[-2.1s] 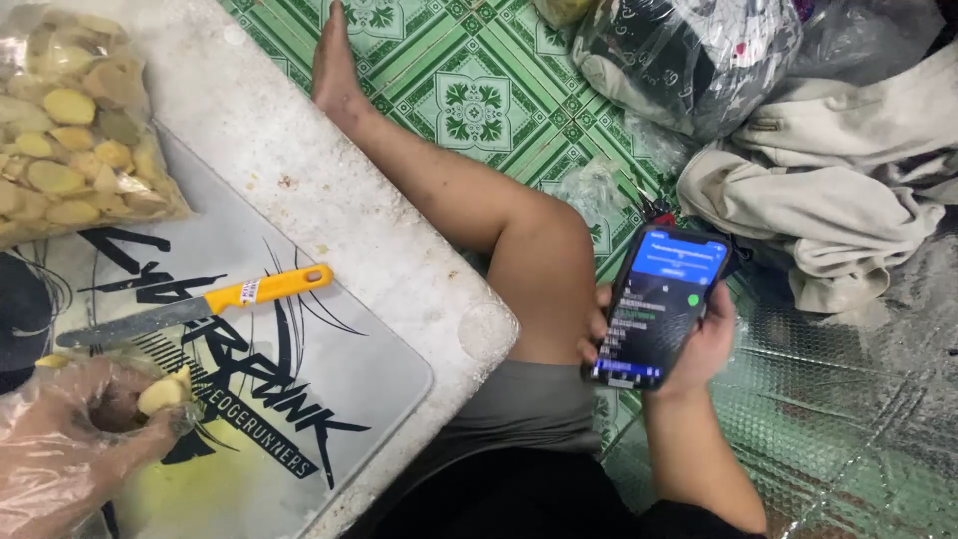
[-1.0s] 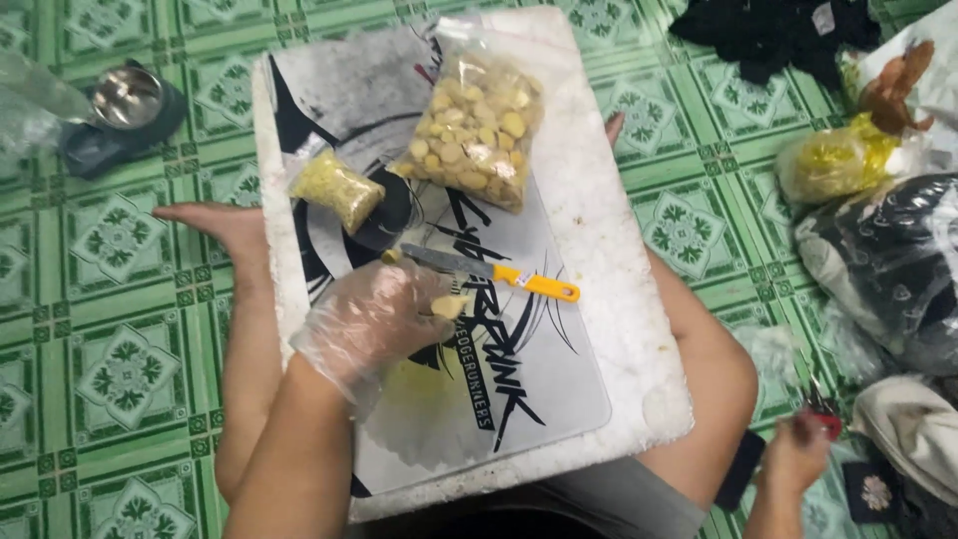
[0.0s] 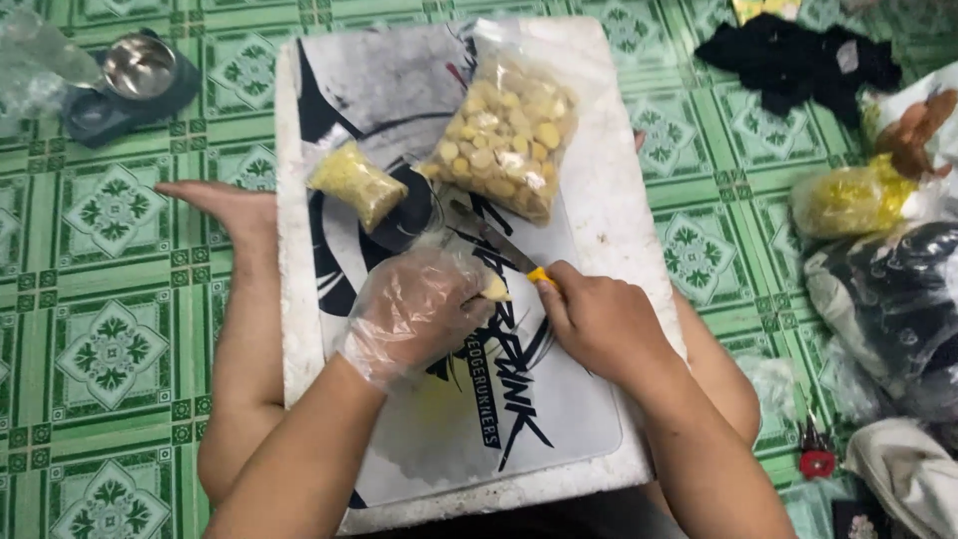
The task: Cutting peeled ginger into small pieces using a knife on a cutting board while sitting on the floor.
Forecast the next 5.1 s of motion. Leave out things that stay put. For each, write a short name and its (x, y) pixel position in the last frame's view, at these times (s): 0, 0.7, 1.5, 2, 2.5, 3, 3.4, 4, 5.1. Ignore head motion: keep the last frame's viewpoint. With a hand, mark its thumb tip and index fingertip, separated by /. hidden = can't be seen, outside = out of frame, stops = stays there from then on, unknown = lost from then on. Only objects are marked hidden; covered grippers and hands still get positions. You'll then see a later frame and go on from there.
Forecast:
knife with yellow handle: (527, 268) (537, 238) (524, 253) (532, 257) (540, 312) (522, 348) (429, 182) (452, 345) (547, 436)
large knobby ginger slice: (493, 287) (472, 321) (471, 328) (474, 331) (468, 364) (450, 378) (426, 360) (408, 350) (408, 350)
small ginger slice: hidden hidden (402, 277) (435, 249) (417, 230) (417, 230) (410, 223) (461, 384) (486, 419)
oval ginger slice: hidden hidden (439, 340) (411, 317) (387, 298) stops
small ginger chunk: hidden hidden (380, 291) (400, 252) (410, 245) stops
left hand: (483, 299)/(466, 286) (460, 341)/(444, 307) (433, 358)/(428, 349) (473, 344)/(461, 330) (455, 374)/(446, 376) (429, 397)/(432, 381) (409, 381)/(415, 360) (418, 399)/(422, 389) (470, 394)/(471, 406)
right hand: (545, 286)/(550, 287) (551, 284)/(554, 258) (542, 289)/(541, 261) (545, 287)/(543, 282) (557, 350)/(544, 335) (547, 388)/(538, 341) (447, 242)/(442, 192) (483, 393)/(473, 345) (573, 495)/(572, 429)

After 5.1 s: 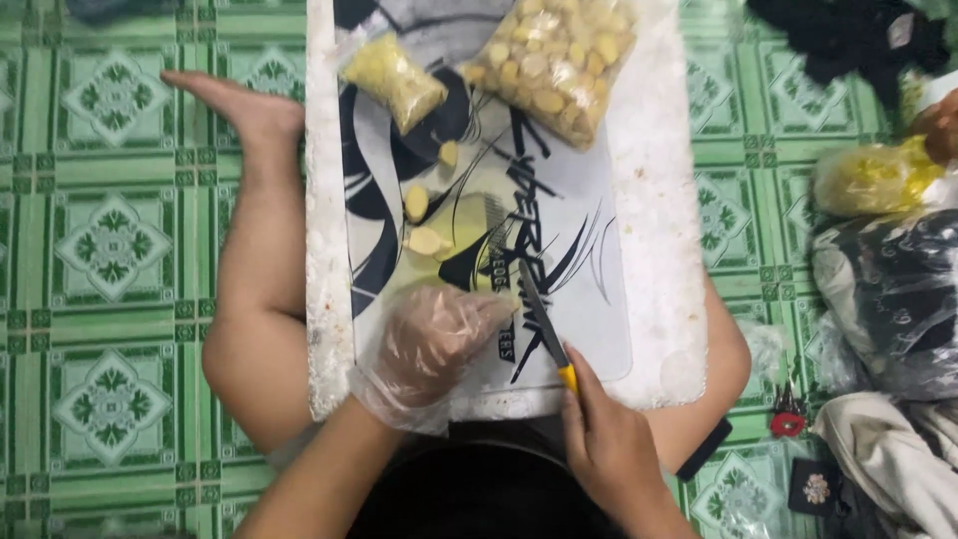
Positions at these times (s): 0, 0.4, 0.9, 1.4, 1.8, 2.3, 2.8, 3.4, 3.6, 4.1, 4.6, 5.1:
knife with yellow handle: (552, 344) (543, 352) (527, 353) (552, 364) (545, 366) (522, 326) (547, 357) (520, 355) (514, 341) (491, 325) (510, 348) (502, 337)
small ginger slice: (510, 302) (505, 294) (501, 290) (499, 289) (498, 294) (500, 289) (483, 280) (479, 289) (489, 286) (489, 283) (476, 282) (480, 277)
left hand: (485, 293)/(485, 305) (485, 307)/(498, 306) (490, 309)/(502, 307) (488, 314)/(497, 311) (489, 313)/(495, 310) (491, 313)/(494, 311) (485, 313)/(482, 314) (482, 306)/(473, 312) (481, 310)/(473, 317) (479, 329)/(471, 332) (469, 321)/(458, 327) (472, 309)/(466, 319)
right hand: (568, 402)/(574, 344) (559, 412)/(564, 345) (540, 391)/(545, 333) (568, 423)/(574, 362) (560, 417)/(565, 355) (537, 381)/(539, 325) (564, 420)/(568, 353) (539, 403)/(540, 346) (532, 395)/(536, 339) (517, 383)/(513, 322) (534, 399)/(528, 341) (524, 389)/(520, 333)

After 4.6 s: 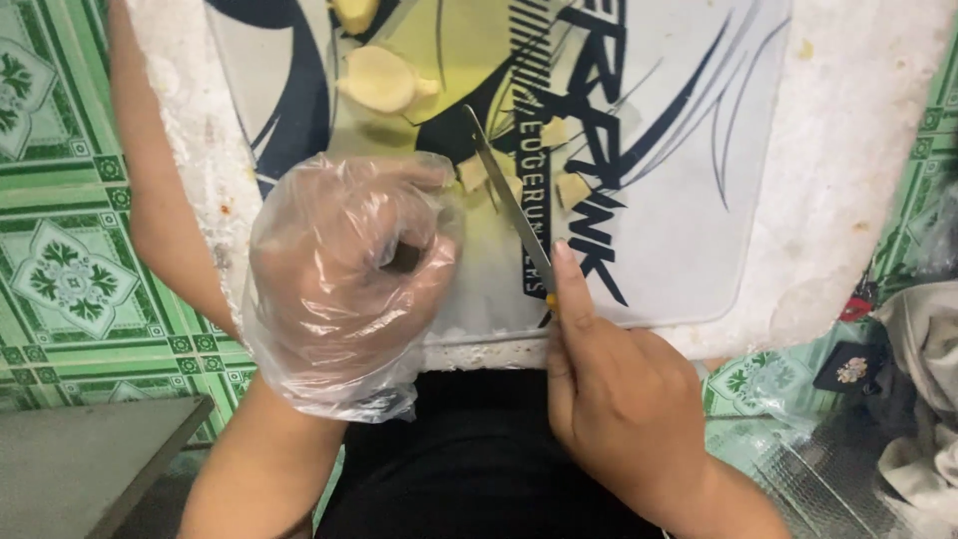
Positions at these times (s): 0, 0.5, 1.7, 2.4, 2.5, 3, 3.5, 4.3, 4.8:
knife with yellow handle: (533, 252) (522, 235) (531, 265) (500, 255) (500, 253) (619, 273) (583, 272) (569, 258) (565, 268)
small ginger slice: (474, 174) (489, 169) (475, 204) (473, 207) (468, 209) (481, 195) (504, 195) stops
left hand: (463, 220)/(440, 246) (469, 201)/(455, 232) (462, 237)/(441, 254) (476, 233)/(450, 254) (478, 237)/(451, 257) (455, 221)/(441, 239) (450, 228)/(435, 237) (462, 229)/(446, 219) (468, 236)/(453, 216)
right hand: (564, 329)/(566, 248) (550, 315)/(555, 234) (563, 348)/(563, 265) (528, 322)/(528, 244) (531, 327)/(528, 250) (630, 351)/(658, 271) (609, 346)/(613, 274) (601, 330)/(602, 256) (594, 345)/(601, 266)

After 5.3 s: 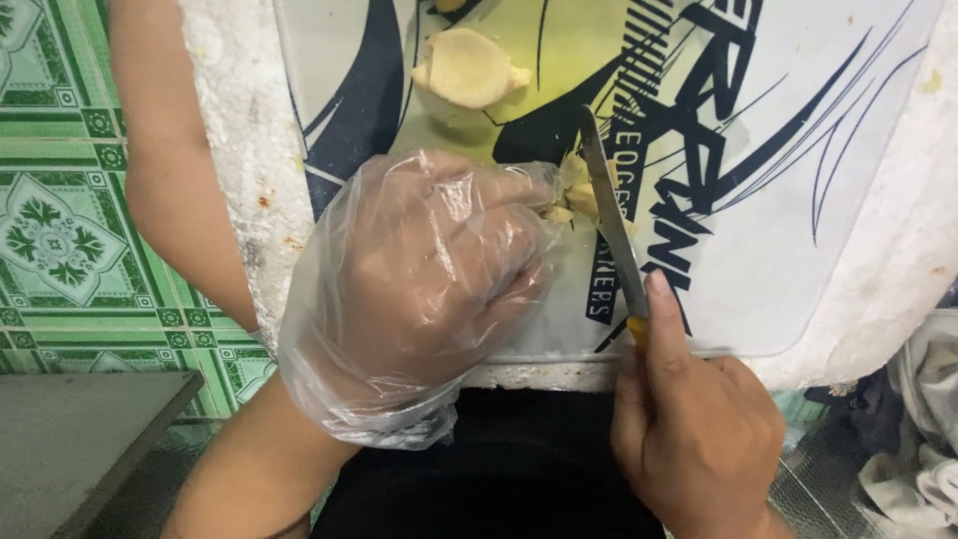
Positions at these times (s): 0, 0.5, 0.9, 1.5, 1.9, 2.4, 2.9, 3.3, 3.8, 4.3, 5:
knife with yellow handle: (626, 269) (622, 282) (620, 273) (603, 287) (596, 292) (600, 290) (598, 288) (600, 291) (578, 265) (608, 317) (595, 304)
left hand: (539, 248)/(536, 228) (537, 239)/(529, 236) (554, 242)/(544, 222) (524, 252)/(526, 247) (529, 254)/(527, 236) (536, 258)/(541, 230) (531, 258)/(545, 233) (535, 252)/(540, 234) (529, 258)/(537, 246) (537, 249)/(541, 236) (520, 263)/(520, 243)
right hand: (642, 353)/(664, 275) (642, 357)/(660, 288) (636, 348)/(654, 281) (620, 366)/(640, 294) (619, 369)/(633, 299) (619, 368)/(643, 301) (623, 368)/(637, 297) (621, 369)/(639, 299) (590, 327)/(610, 272) (622, 393)/(644, 319) (612, 386)/(634, 310)

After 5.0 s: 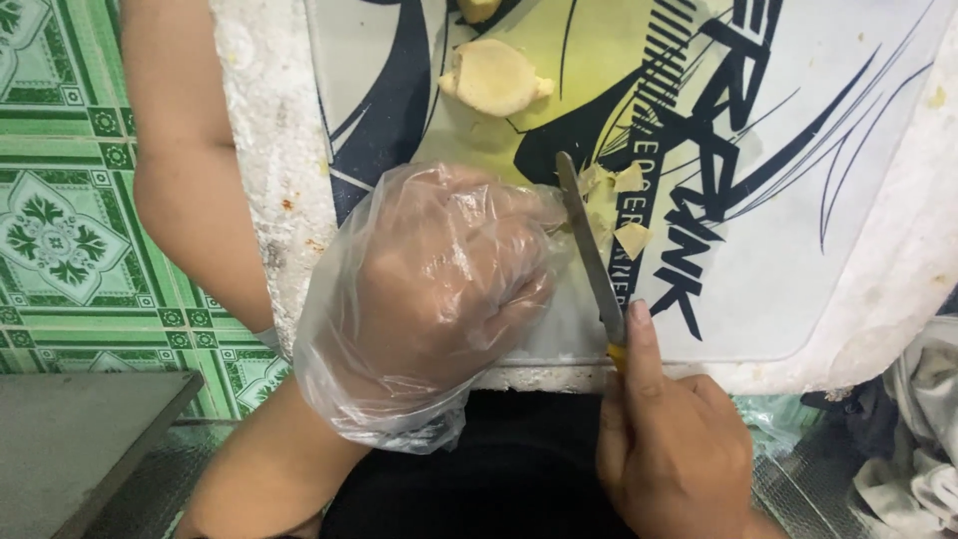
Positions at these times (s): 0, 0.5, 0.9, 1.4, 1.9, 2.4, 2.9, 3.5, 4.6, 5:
knife with yellow handle: (606, 304) (608, 306) (595, 301) (622, 307) (618, 315) (605, 310) (586, 280) (682, 319) (710, 339) (726, 311)
small ginger slice: (593, 207) (600, 210) (593, 212) (605, 225) (594, 217) (601, 218) (609, 223) (603, 231) (616, 239) (608, 215)
left hand: (541, 263)/(544, 243) (546, 261)/(558, 238) (547, 249)/(548, 239) (551, 251)/(558, 226) (526, 246)/(550, 213) (525, 243)/(542, 218) (541, 248)/(547, 252) (512, 246)/(526, 251) (590, 305)/(642, 221) (591, 295)/(674, 243)
right hand: (622, 385)/(646, 311) (624, 382)/(645, 309) (607, 364)/(629, 299) (631, 369)/(658, 308) (627, 389)/(654, 318) (615, 366)/(641, 304) (604, 352)/(621, 278) (691, 385)/(725, 315) (776, 388)/(756, 340) (790, 340)/(736, 287)

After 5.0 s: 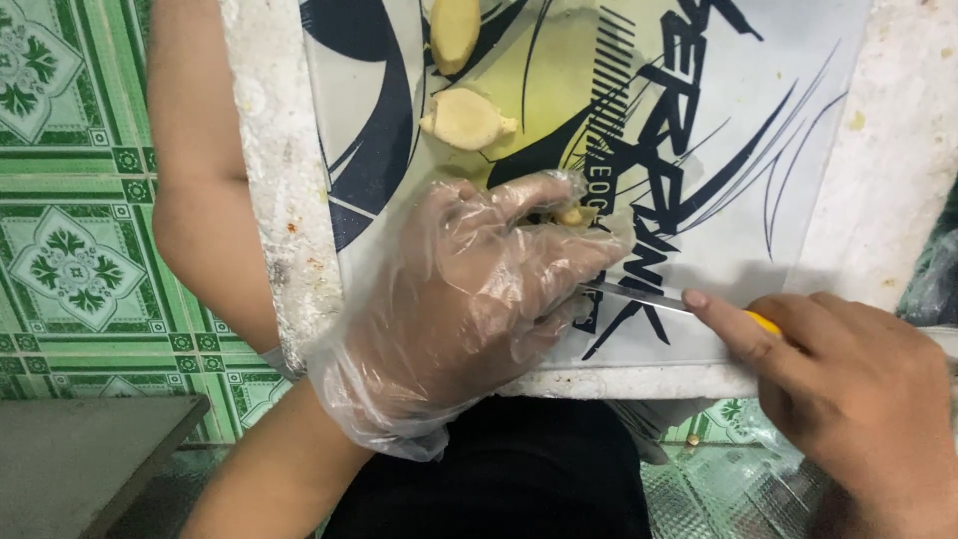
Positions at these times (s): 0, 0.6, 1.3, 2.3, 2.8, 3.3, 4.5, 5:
knife with yellow handle: (696, 307) (692, 328) (676, 316) (681, 332) (676, 316) (662, 309) (692, 326) (705, 346)
small ginger slice: (570, 220) (574, 227) (566, 246) (568, 246) (570, 234) (567, 234) (607, 223) (589, 245)
left hand: (563, 292)/(623, 240) (560, 286)/(621, 247) (527, 289)/(576, 215) (529, 301)/(574, 223) (514, 290)/(552, 220) (515, 279)/(556, 222) (604, 266)/(650, 256) (541, 306)/(588, 222)
right hand: (756, 330)/(701, 284) (764, 374)/(693, 300) (746, 371)/(697, 308) (753, 367)/(690, 306) (753, 366)/(675, 293) (724, 340)/(660, 274) (739, 365)/(687, 297) (763, 388)/(724, 325)

